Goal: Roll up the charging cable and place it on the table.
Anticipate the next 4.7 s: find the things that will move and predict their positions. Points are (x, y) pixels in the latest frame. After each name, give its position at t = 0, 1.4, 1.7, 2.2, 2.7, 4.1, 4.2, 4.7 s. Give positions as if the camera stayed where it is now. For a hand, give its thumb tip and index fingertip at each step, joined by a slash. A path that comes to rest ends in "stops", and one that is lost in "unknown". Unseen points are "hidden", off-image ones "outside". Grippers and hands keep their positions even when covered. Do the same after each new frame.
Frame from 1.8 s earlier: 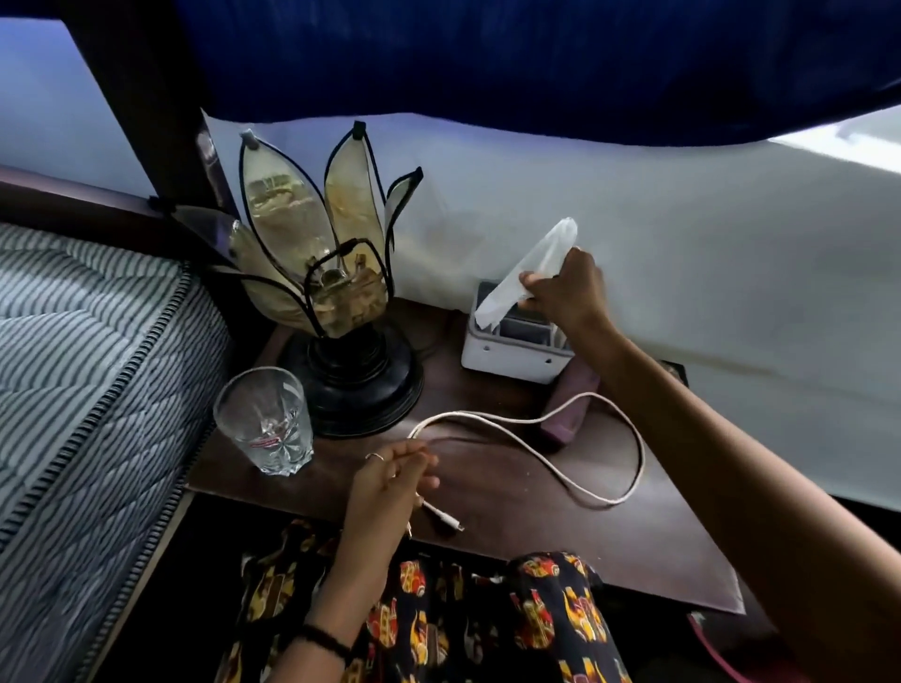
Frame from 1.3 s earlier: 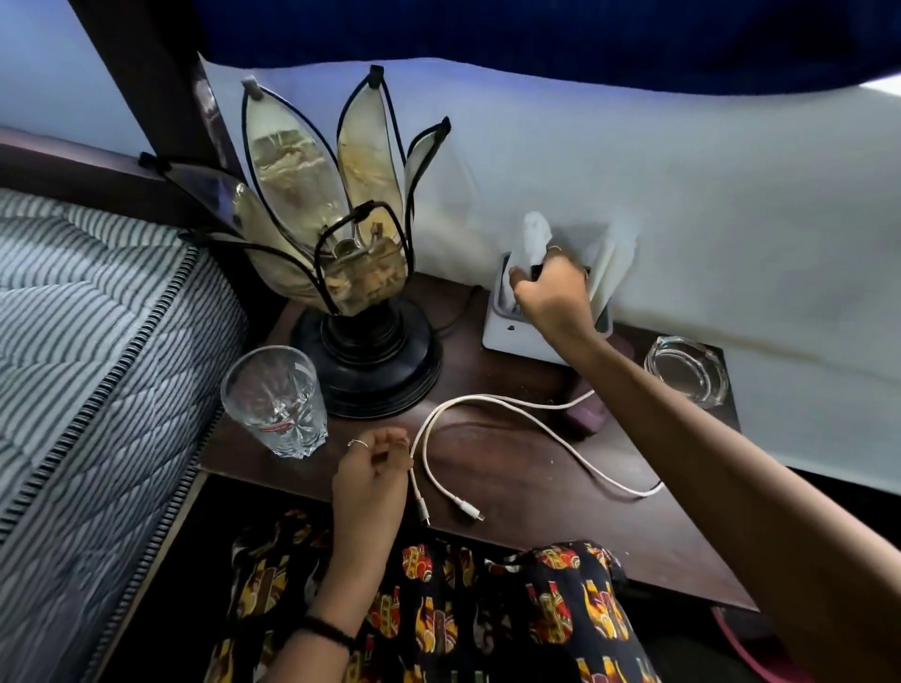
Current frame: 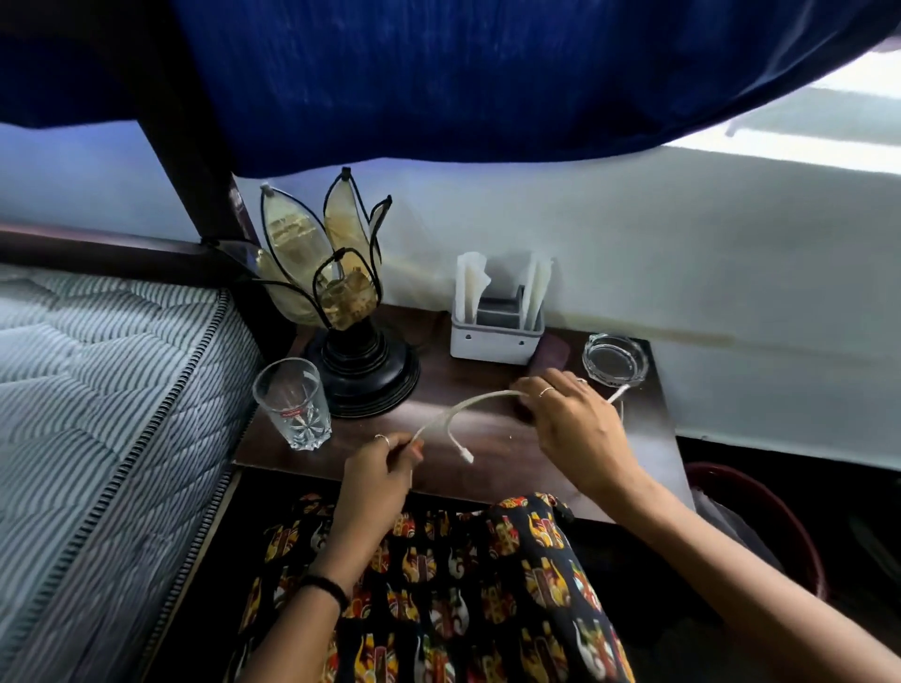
white charging cable: (493, 396) (623, 549) (598, 603) (722, 524) (717, 512) (678, 505) (672, 501) (635, 490)
left hand: (416, 441)/(425, 449) (664, 417)/(687, 342) (669, 426)/(673, 349) (701, 487)/(716, 413) (741, 563)/(775, 494) (754, 579)/(817, 548) (738, 550)/(791, 519) (686, 475)/(682, 424)
right hand: (533, 410)/(516, 387) (584, 587)/(578, 593) outside/(545, 647) outside/(796, 637) (851, 546)/(827, 562) (691, 576)/(625, 571) (649, 589)/(606, 599) (654, 679)/(590, 594)

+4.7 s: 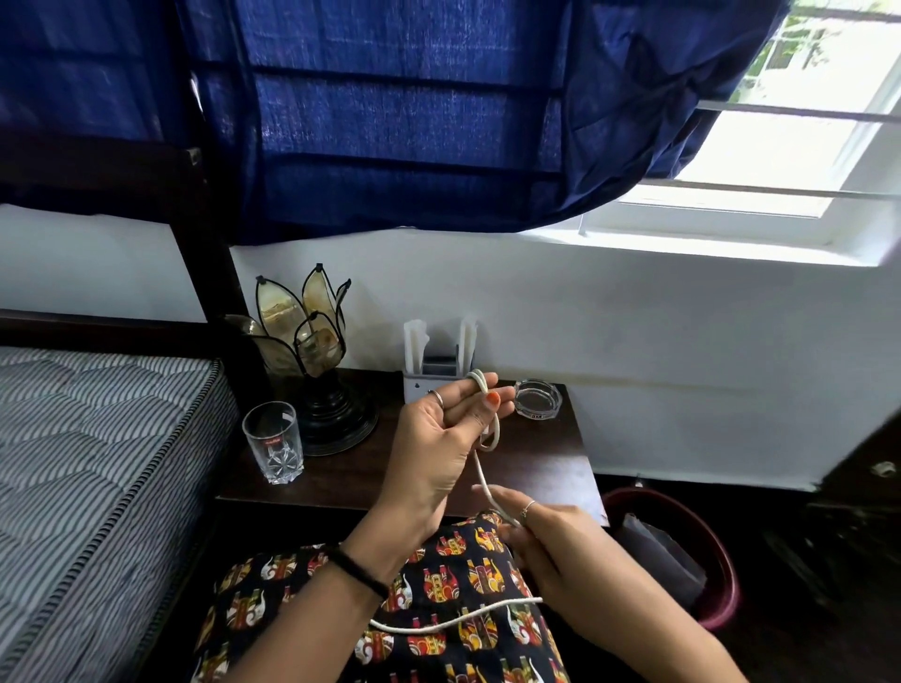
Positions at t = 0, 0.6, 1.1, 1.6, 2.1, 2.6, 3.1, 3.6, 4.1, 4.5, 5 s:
white charging cable: (486, 420) (509, 409) (521, 407) (539, 369) (519, 348) (494, 329) (524, 343) (547, 378) (544, 381) (546, 393) (545, 403)
left hand: (498, 395)/(501, 374) (516, 398)/(531, 381) (523, 394)/(554, 389) (528, 376)/(569, 386) (505, 332)/(546, 321) (505, 325)/(518, 295) (533, 357)/(549, 326) (551, 385)/(562, 415) (549, 393)/(570, 408) (538, 374)/(563, 421) (535, 370)/(564, 421)
right hand: (497, 520)/(463, 481) (521, 417)/(510, 407) (527, 403)/(533, 387) (556, 361)/(551, 355) (528, 416)/(487, 424) (503, 449)/(474, 429) (536, 368)/(529, 355) (535, 366)/(536, 343) (546, 336)/(554, 349) (547, 344)/(550, 361) (551, 340)/(551, 351)

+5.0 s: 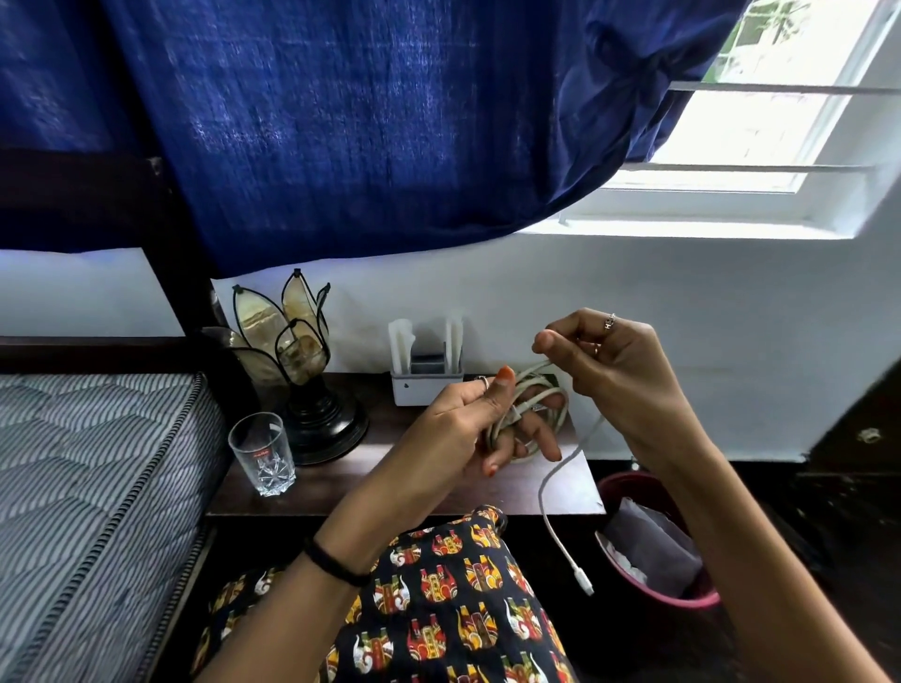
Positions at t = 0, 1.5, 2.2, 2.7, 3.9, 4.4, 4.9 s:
white charging cable: (529, 401) (471, 371) (511, 414) (512, 402) (479, 405) (480, 399) (482, 397)
left hand: (517, 369)/(550, 418) (489, 346)/(505, 337) (522, 414)/(544, 389) (515, 419)/(548, 411) (482, 397)/(504, 366) (468, 394)/(500, 363) (466, 405)/(488, 373)
right hand: (532, 337)/(532, 348) (521, 489)/(492, 478) (542, 381)/(533, 362) (539, 372)/(517, 372) (479, 474)/(483, 405) (496, 455)/(496, 401) (493, 455)/(510, 370)

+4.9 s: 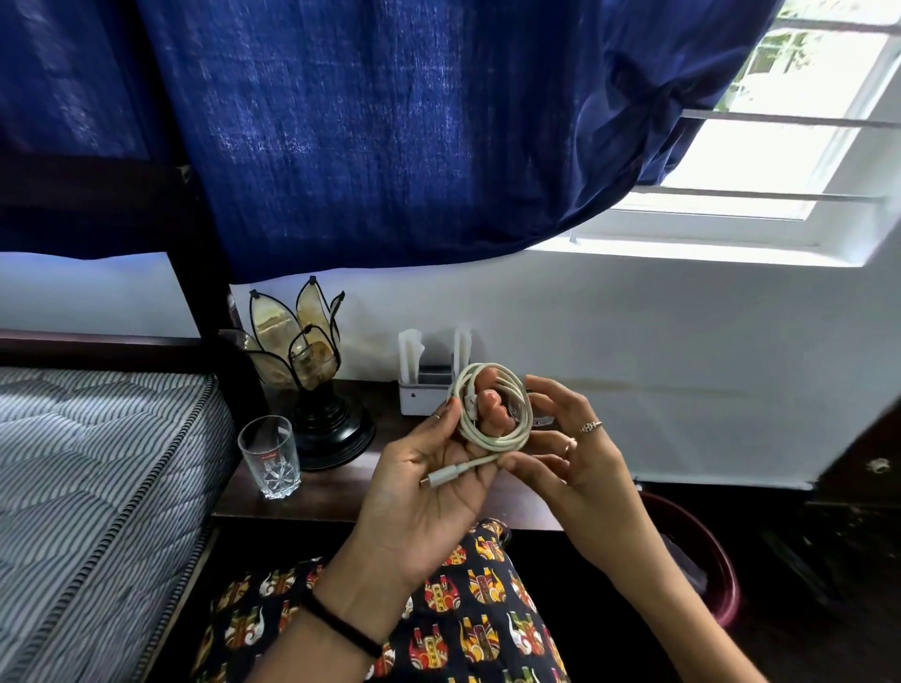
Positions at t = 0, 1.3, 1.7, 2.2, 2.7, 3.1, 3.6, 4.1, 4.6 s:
white charging cable: (493, 408) (510, 453) (516, 465) (516, 459) (519, 445) (503, 454) (506, 471) (505, 483) (512, 482)
left hand: (478, 414)/(499, 386) (483, 448)/(508, 445) (493, 456)/(498, 417) (499, 495)/(490, 429) (470, 462)/(492, 442) (463, 447)/(487, 441) (462, 443)/(497, 458) (500, 471)/(508, 477) (494, 460)/(501, 455)
right hand: (502, 465)/(520, 384) (503, 489)/(512, 410) (509, 492)/(505, 421) (511, 476)/(517, 417) (505, 463)/(525, 401) (490, 481)/(504, 407) (490, 496)/(504, 421) (488, 503)/(502, 431) (492, 502)/(507, 435)

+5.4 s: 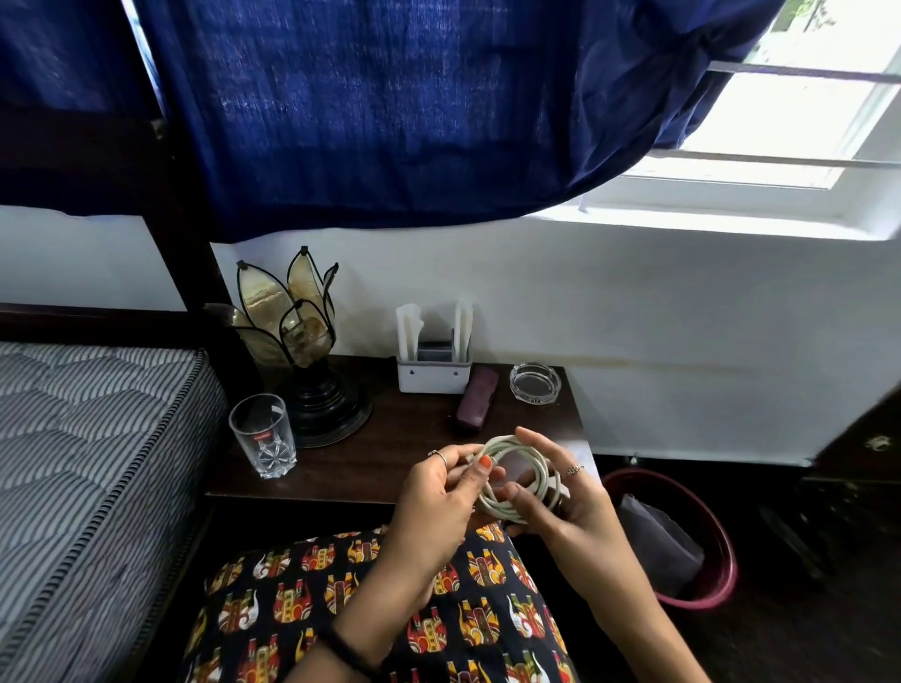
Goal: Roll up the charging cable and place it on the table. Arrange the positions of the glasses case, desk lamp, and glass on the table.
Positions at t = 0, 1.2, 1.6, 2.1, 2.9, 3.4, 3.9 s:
white charging cable: (514, 479) (510, 509) (499, 512) (509, 487) (527, 430) (542, 425) (544, 425)
left hand: (488, 453)/(498, 445) (494, 469)/(499, 450) (483, 469)/(491, 462) (487, 454)/(498, 458) (540, 441)/(526, 409) (543, 437)/(530, 406) (544, 433)/(528, 402)
right hand: (505, 495)/(512, 436) (510, 502)/(503, 462) (515, 502)/(497, 477) (533, 474)/(517, 460) (548, 431)/(537, 423) (562, 424)/(550, 427) (564, 423)/(567, 420)

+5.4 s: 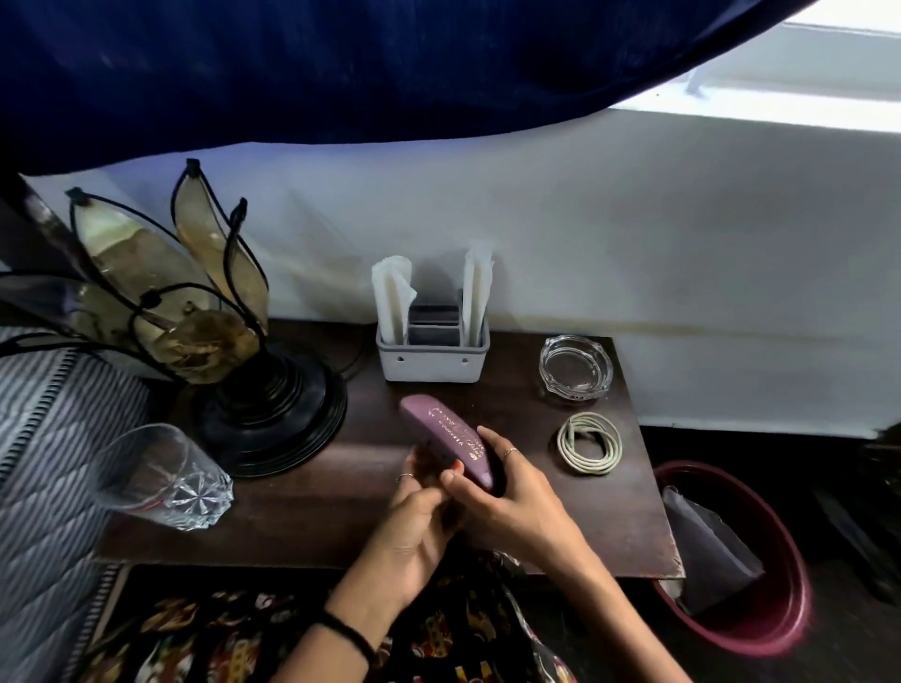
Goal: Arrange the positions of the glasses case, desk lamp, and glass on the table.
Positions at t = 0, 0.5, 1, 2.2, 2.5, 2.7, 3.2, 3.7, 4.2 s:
purple glasses case: (450, 442) (443, 435) (439, 419) stops
lotus-shaped desk lamp: (204, 338) (204, 338) (204, 338) (204, 338) (204, 338) (204, 338) (219, 331) (215, 313) (211, 309)
left hand: (468, 476)/(459, 440) (426, 460)/(396, 407) (420, 439)/(379, 402) (444, 388)/(392, 329) (397, 459)/(341, 395) (334, 518)/(294, 458) (310, 501)/(253, 453) (308, 479)/(286, 451) (301, 514)/(277, 466)
right hand: (444, 477)/(474, 421) (468, 477)/(460, 409) (468, 446)/(466, 396) (447, 402)/(478, 346) (448, 415)/(498, 354) (400, 444)/(433, 378) (336, 500)/(306, 437) (323, 467)/(311, 410) (295, 459)/(287, 421)

